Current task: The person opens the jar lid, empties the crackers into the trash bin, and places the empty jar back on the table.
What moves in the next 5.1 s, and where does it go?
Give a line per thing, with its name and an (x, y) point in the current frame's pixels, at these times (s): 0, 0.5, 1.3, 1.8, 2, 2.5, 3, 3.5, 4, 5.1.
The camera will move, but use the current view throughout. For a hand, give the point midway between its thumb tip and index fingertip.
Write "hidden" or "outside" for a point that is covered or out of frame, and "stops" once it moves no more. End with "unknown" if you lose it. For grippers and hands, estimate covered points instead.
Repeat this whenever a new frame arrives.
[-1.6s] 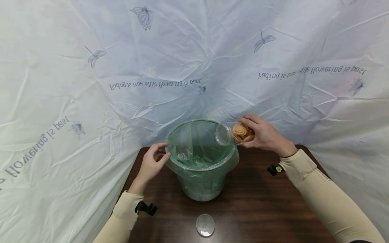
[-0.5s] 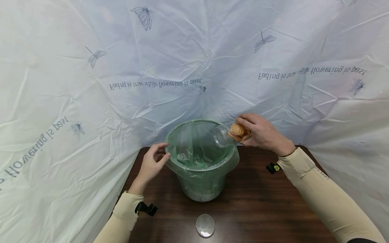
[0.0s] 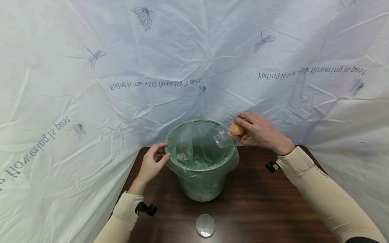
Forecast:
right hand: (241, 133) (239, 131) (238, 132) (238, 133) (238, 132) (238, 131) (238, 128) (237, 129) (236, 129) (233, 125)

